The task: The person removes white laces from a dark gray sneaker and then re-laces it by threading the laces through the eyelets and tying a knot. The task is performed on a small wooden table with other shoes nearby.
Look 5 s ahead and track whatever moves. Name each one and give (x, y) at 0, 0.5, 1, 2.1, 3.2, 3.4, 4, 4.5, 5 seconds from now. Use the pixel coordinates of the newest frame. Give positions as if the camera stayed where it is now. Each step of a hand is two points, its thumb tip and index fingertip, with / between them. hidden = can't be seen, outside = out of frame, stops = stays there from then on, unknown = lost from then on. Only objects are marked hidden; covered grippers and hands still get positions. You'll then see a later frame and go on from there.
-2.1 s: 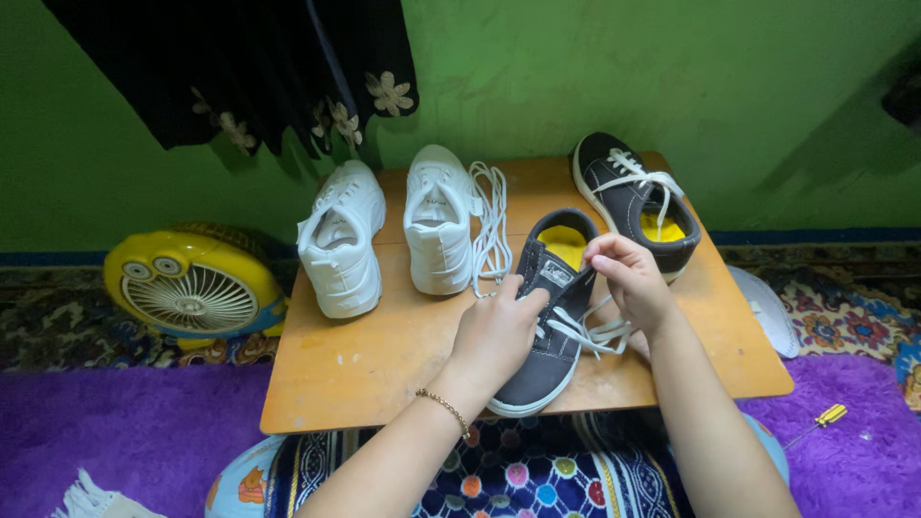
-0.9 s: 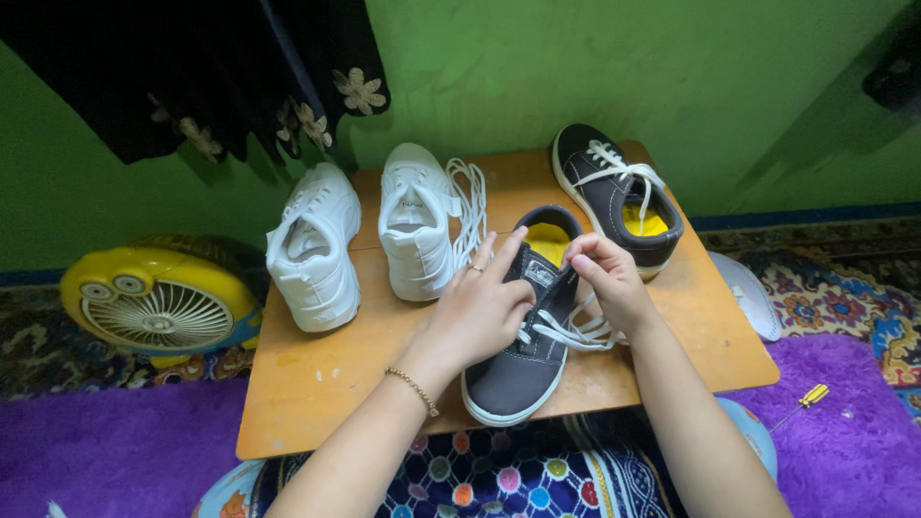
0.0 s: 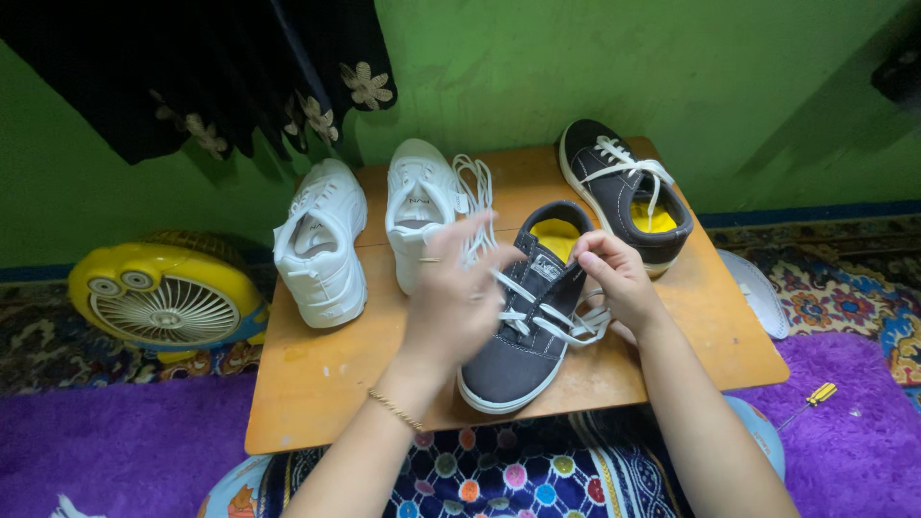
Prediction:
white shoelace: (532, 307) (562, 323) (509, 294) (552, 320) (492, 287) (492, 287) (488, 304) (408, 342) (418, 332)
left hand: (487, 285)/(513, 260) (526, 296)/(527, 291) (441, 224)/(444, 224) (520, 289)/(520, 285) (378, 213)/(382, 205) (376, 217)/(377, 207) (394, 263)/(401, 251) (504, 328)/(513, 313) (500, 314)/(503, 314)

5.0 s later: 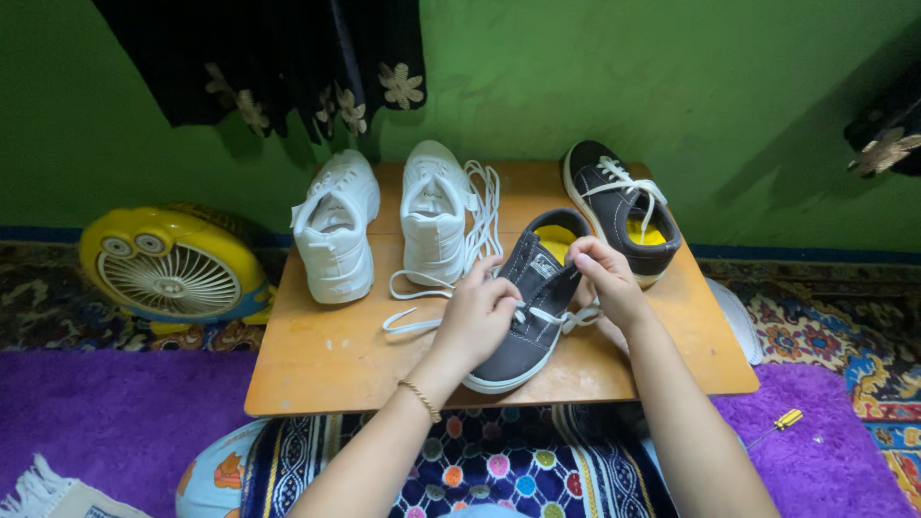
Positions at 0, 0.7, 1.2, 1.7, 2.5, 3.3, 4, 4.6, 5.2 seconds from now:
white shoelace: (432, 311) (422, 308) (508, 295) (523, 302) (514, 290) (518, 294) (511, 288) (475, 282) (473, 284)
left hand: (511, 300)/(513, 301) (524, 310)/(524, 306) (488, 270)/(489, 272) (502, 293)/(516, 280) (497, 261)/(496, 262) (494, 278)/(516, 264) (487, 265)/(488, 261) (391, 229)/(398, 231) (380, 253)/(392, 222)

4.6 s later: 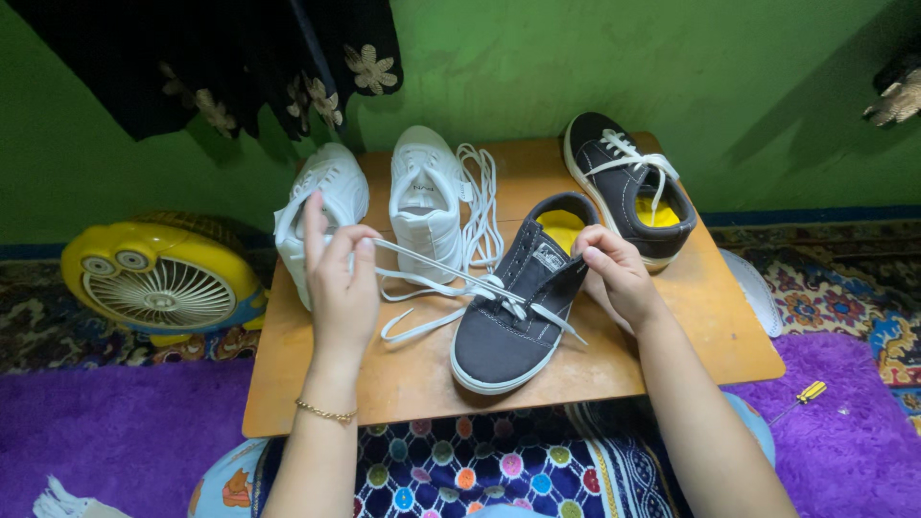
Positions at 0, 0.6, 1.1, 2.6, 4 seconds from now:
dark gray sneaker: (525, 295) (526, 293) (533, 296) (546, 297) (552, 280)
white shoelace: (463, 288) (461, 290) (405, 296) (402, 306) (503, 302)
left hand: (368, 239)/(376, 238) (358, 264)/(369, 230) (516, 307)/(515, 305) (487, 317)/(487, 302) (515, 237)/(537, 246)
right hand: (587, 254)/(581, 254) (587, 252)/(580, 254) (587, 254)/(581, 255) (581, 233)/(580, 243) (598, 293)/(594, 296)

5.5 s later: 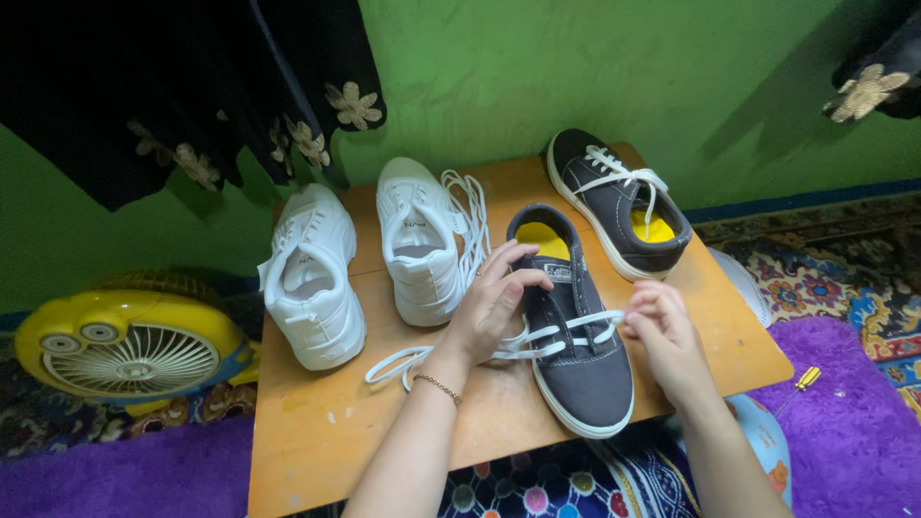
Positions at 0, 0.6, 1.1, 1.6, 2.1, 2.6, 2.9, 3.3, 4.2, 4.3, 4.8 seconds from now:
white shoelace: (527, 341) (515, 347) (542, 337) (556, 335) (529, 344) (530, 345) (534, 344) (560, 333) (543, 345) (543, 344) (576, 320)
right hand: (637, 313)/(632, 301) (570, 329)/(569, 320) (653, 289)/(645, 286) (687, 276)/(680, 264) (575, 328)/(566, 312) (570, 330)/(568, 321) (583, 317)/(581, 309) (681, 260)/(672, 262) (574, 331)/(568, 320) (579, 328)/(574, 318) (655, 276)/(650, 272)

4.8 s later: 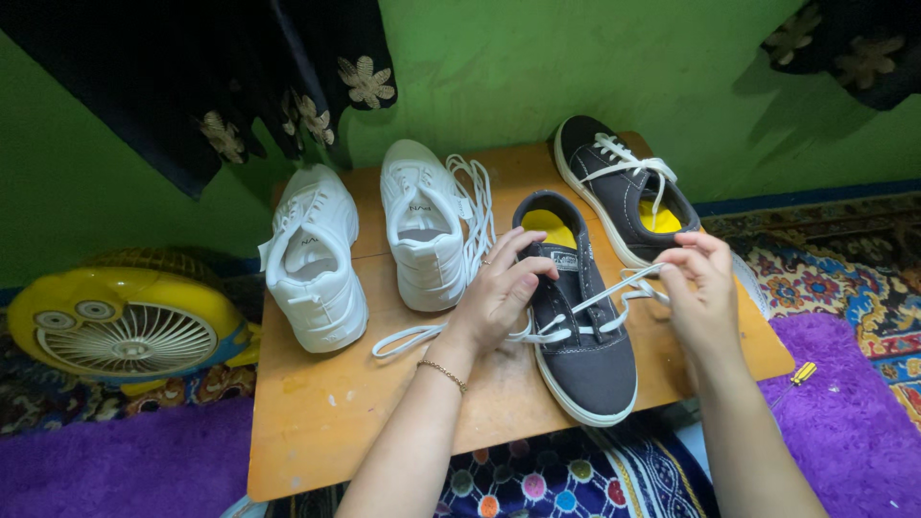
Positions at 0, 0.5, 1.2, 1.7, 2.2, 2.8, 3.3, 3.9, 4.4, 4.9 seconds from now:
white shoelace: (583, 309) (616, 302) (547, 337) (548, 338) (561, 345) (597, 343) (595, 346) (611, 342) (633, 336) (631, 334)
left hand: (536, 276)/(550, 274) (536, 276)/(551, 275) (538, 279)/(554, 272) (541, 281)/(555, 274) (550, 289)/(545, 268) (551, 293)/(542, 262) (581, 264)/(578, 240) (571, 261)/(567, 249) stops
right hand: (666, 267)/(661, 263) (699, 254)/(692, 255) (587, 344)/(585, 327) (591, 340)/(593, 335) (613, 349)/(607, 353) (646, 350)/(640, 349) (617, 368)/(616, 357) (628, 378)/(641, 388) (908, 398)/(899, 428) (662, 356)/(664, 327)

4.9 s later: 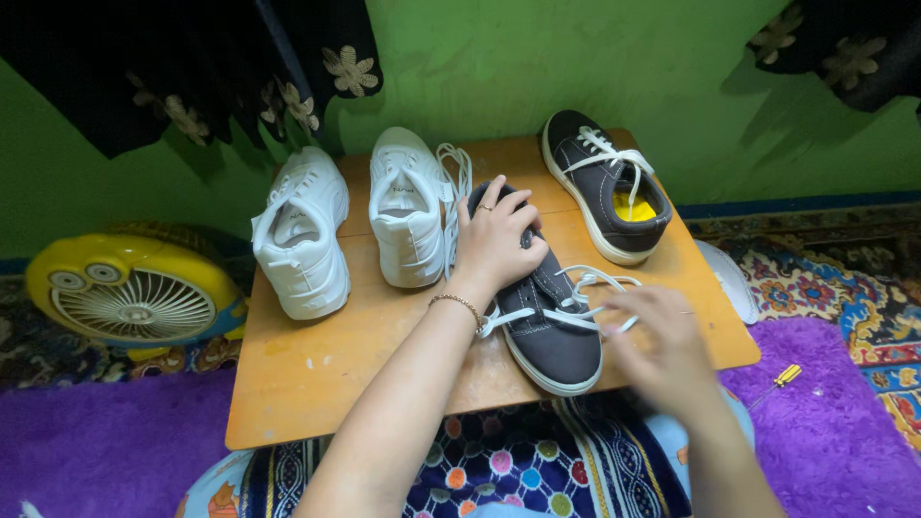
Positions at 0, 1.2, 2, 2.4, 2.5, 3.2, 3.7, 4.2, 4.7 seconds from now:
white shoelace: (583, 309) (587, 320) (607, 307) (665, 309) (666, 310) (649, 322) (632, 353) (642, 349) (668, 354)
right hand: (609, 330)/(613, 303) (682, 367)/(675, 388) (620, 319)/(625, 298) (562, 329)/(575, 320) (561, 330)/(575, 322) (582, 344)/(590, 358) (714, 376)/(668, 378) (694, 314)/(701, 315) (569, 336)/(574, 331)

